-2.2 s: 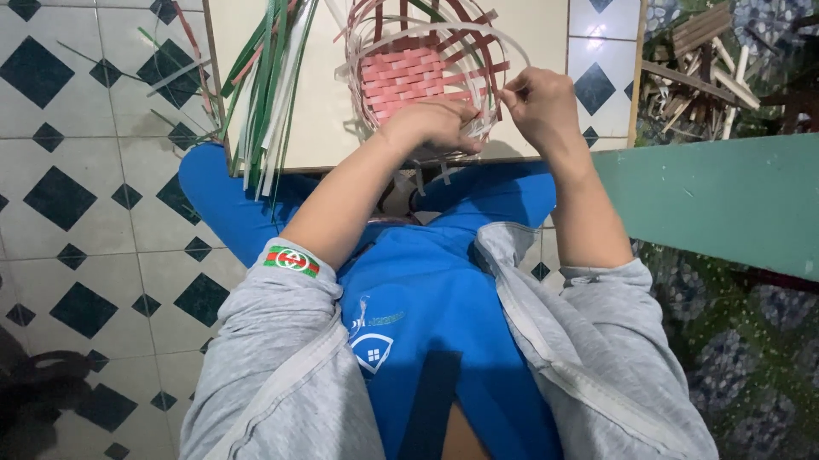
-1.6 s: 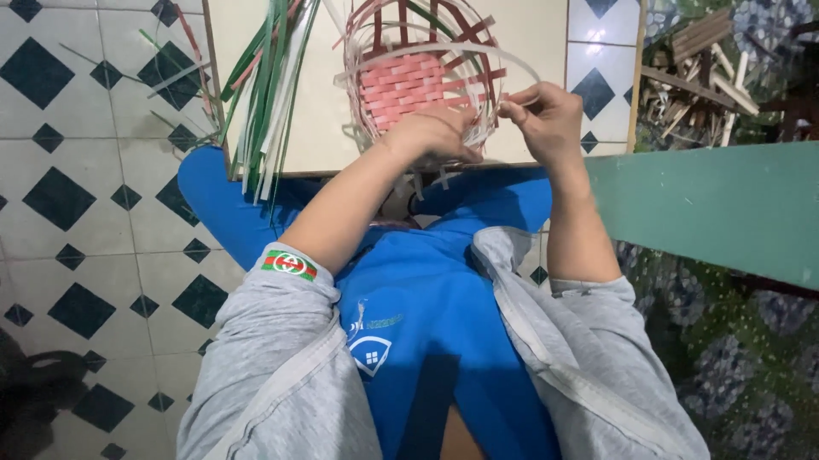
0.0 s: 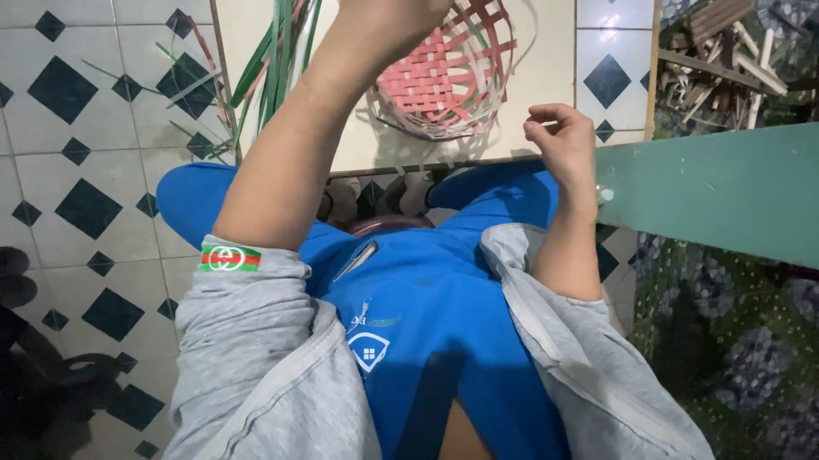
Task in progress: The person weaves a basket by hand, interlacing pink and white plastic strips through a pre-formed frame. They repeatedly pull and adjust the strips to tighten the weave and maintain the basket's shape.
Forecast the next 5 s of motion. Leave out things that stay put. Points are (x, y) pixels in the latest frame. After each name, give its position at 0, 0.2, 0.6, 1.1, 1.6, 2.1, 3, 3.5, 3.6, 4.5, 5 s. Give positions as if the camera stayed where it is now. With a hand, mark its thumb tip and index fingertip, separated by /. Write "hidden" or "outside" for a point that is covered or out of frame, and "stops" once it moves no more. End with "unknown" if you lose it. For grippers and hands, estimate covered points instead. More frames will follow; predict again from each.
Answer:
pink and white woven plastic basket: (439, 66) (439, 66) (438, 58) (415, 109) (418, 110) (423, 82) (432, 91) (425, 91) (422, 94) (428, 94) (401, 89)
right hand: (531, 124)/(535, 107) (558, 126)/(563, 108) outside (627, 399)/(610, 405) (644, 308)/(618, 334) (497, 149)/(499, 142) (430, 49)/(427, 44) unknown

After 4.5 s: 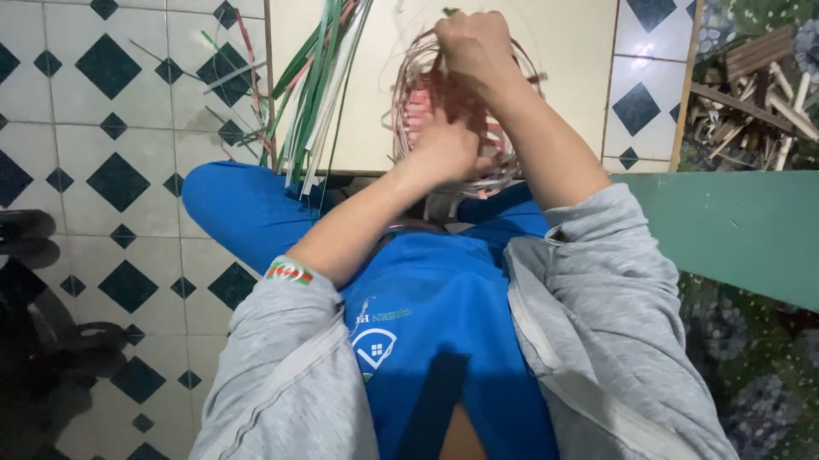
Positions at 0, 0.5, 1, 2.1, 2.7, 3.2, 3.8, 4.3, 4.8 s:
pink and white woven plastic basket: (463, 112) (441, 105) (445, 104) (445, 103) (434, 102) (431, 107) (431, 105) (437, 110) (439, 110)
left hand: (497, 163)/(465, 141) (467, 111)/(450, 92) (453, 132)/(470, 93) (444, 127)/(465, 70) (444, 122)/(468, 73) (438, 125)/(467, 72) (436, 114)/(460, 78) (436, 115)/(463, 72) (435, 118)/(465, 83)
right hand: (463, 47)/(456, 42) (508, 74)/(497, 75) (512, 76)/(513, 71) (598, 16)/(593, 12) (504, 50)/(494, 70) (494, 63)/(494, 52) (497, 62)/(490, 53) (511, 61)/(502, 57) (485, 77)/(481, 76)

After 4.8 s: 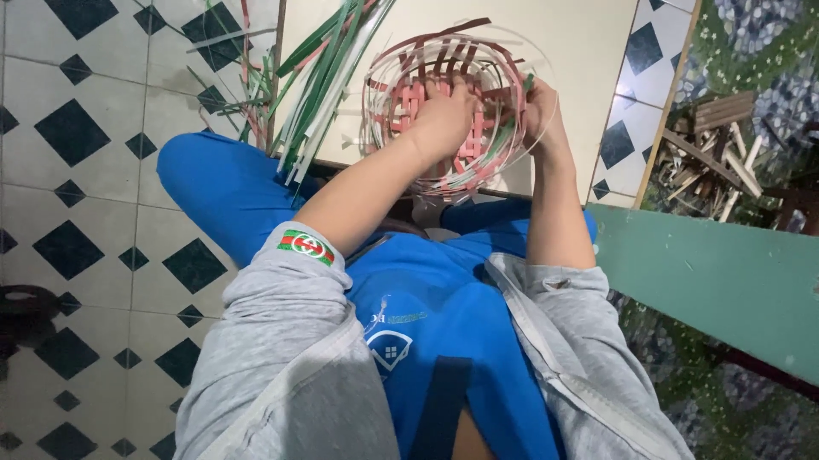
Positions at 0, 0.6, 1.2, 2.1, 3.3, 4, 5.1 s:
pink and white woven plastic basket: (447, 114) (443, 115) (444, 115) (443, 111) (447, 113) (480, 116) (462, 126)
left hand: (442, 120)/(475, 91) (446, 126)/(474, 94) (445, 125)/(474, 96) (446, 122)/(471, 96) (451, 134)/(478, 107) (433, 85)/(427, 51) (445, 39)/(453, 41)
right hand: (499, 90)/(495, 88) (499, 93)/(492, 79) (500, 88)/(494, 75) (501, 56)/(502, 77) (592, 69)/(598, 53) (433, 159)/(426, 122) (466, 160)/(423, 141)

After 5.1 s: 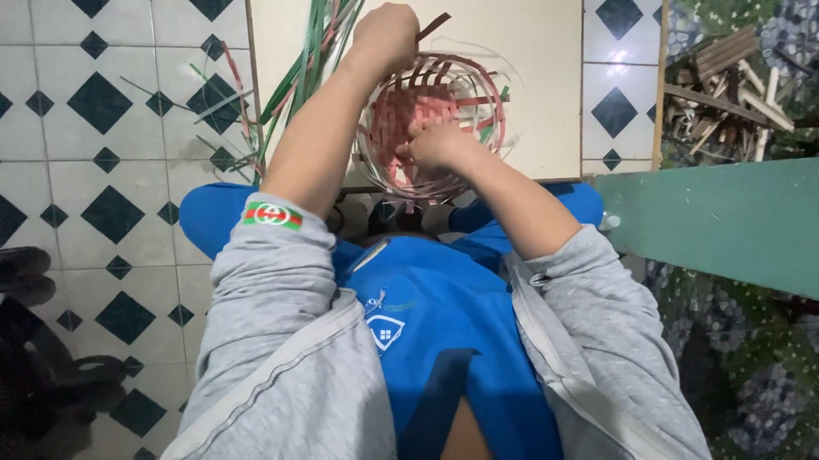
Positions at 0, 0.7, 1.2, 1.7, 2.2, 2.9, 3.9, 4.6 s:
pink and white woven plastic basket: (427, 128) (429, 124) (430, 120) (435, 124) (430, 120) (433, 112) (431, 108) (430, 119)
left hand: (396, 54)/(403, 54) (379, 70)/(387, 65) (392, 48)/(398, 50) (417, 75)/(419, 44) (358, 138)/(350, 112) (381, 162)/(344, 121) (354, 314)/(363, 297) (446, 263)/(451, 261)
right hand: (434, 158)/(393, 150) (422, 166)/(401, 153) (422, 164)/(397, 148) (417, 158)/(409, 145) (431, 166)/(396, 154) (432, 170)/(397, 141) (424, 170)/(407, 148) (433, 161)/(393, 142)

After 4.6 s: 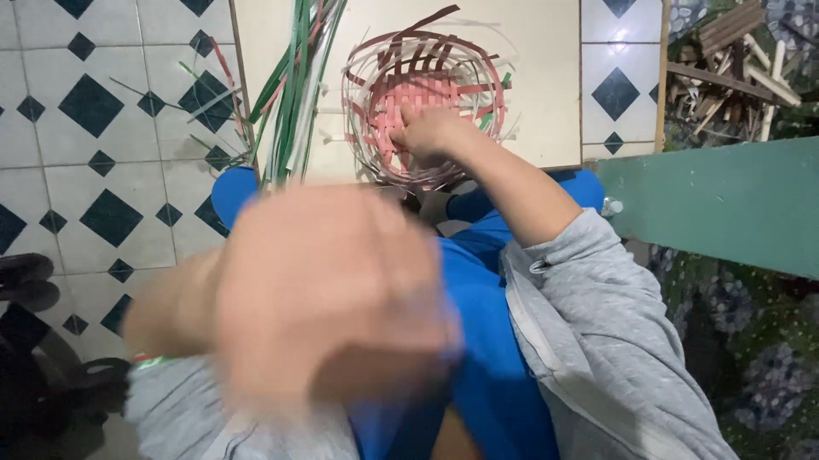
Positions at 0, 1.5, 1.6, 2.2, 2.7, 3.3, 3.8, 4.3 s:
left hand: (433, 273)/(440, 267) (396, 136)/(403, 99) (394, 134)/(403, 101) (416, 130)/(427, 106) (423, 124)/(426, 99) (444, 148)/(452, 95) (452, 153)/(434, 109) (435, 132)/(441, 113)
right hand: (428, 152)/(386, 134) (456, 160)/(448, 157) (461, 158)/(446, 159) (430, 45)/(431, 49) (410, 26)/(416, 35) (400, 36)/(411, 45) (422, 28)/(427, 47) (397, 50)/(406, 54)

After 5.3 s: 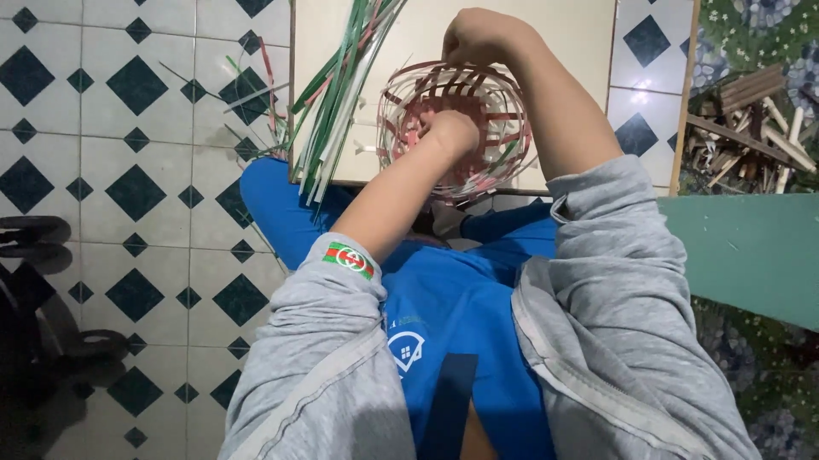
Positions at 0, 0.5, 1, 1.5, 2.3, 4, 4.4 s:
left hand: (465, 143)/(461, 130) (453, 155)/(461, 138) (464, 164)/(464, 131) (456, 140)/(464, 130) (472, 159)/(465, 124) (468, 135)/(460, 131) (454, 141)/(463, 133)
right hand: (452, 62)/(450, 63) (452, 64)/(453, 60) (476, 52)/(466, 43) (490, 56)/(485, 59) (485, 80)/(471, 74) (453, 58)/(449, 62) (468, 61)/(473, 59)

